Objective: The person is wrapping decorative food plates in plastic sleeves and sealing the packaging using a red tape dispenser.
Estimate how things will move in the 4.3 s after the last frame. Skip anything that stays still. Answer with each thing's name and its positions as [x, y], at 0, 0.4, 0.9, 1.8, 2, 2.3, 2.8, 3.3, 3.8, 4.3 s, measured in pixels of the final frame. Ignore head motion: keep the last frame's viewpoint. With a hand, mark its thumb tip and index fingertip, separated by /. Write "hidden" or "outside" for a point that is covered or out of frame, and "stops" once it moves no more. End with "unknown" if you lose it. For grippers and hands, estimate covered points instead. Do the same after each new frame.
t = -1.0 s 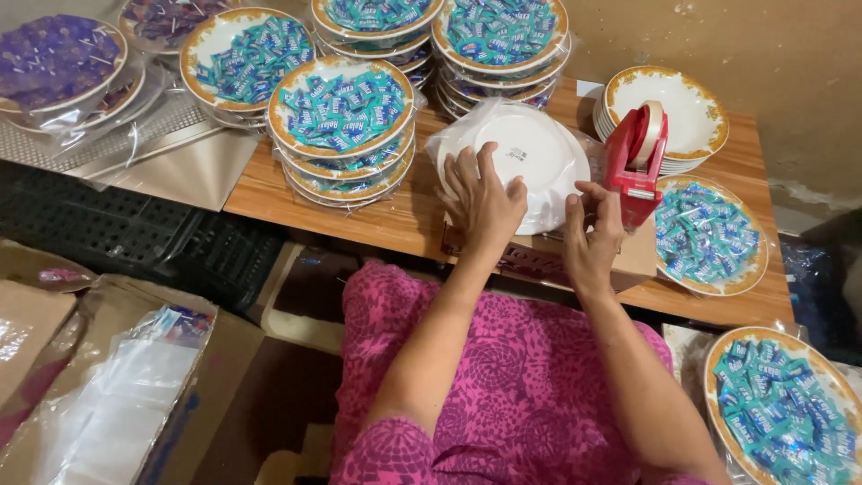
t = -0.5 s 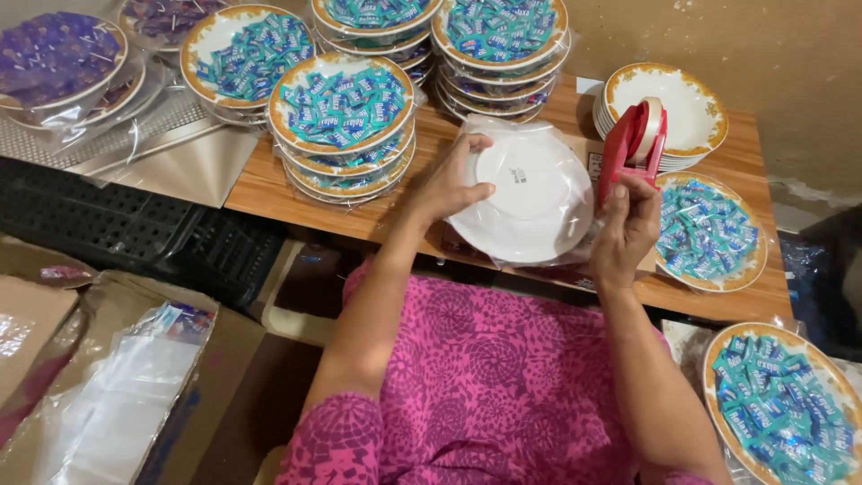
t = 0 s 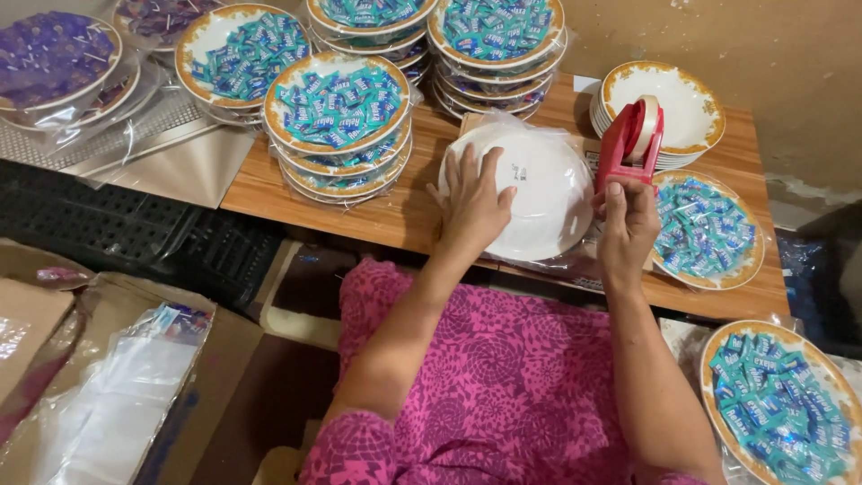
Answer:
white plate in clear plastic sleeve: [519, 189] [523, 172] [520, 159] stops
left hand: [513, 190]/[501, 151] [502, 160]/[510, 125] [490, 222]/[514, 220] [521, 214]/[516, 202] [520, 215]/[523, 208] [520, 225]/[520, 218] [520, 218]/[513, 222] [516, 208]/[504, 215] [518, 211]/[523, 186] [525, 210]/[526, 184]
right hand: [617, 182]/[610, 179] [584, 205]/[578, 197] [538, 262]/[530, 226] [534, 223]/[537, 210] [536, 222]/[538, 213] [537, 229]/[537, 210] [535, 228]/[536, 223] [535, 223]/[545, 219] [539, 214]/[553, 214] [541, 212]/[554, 214]

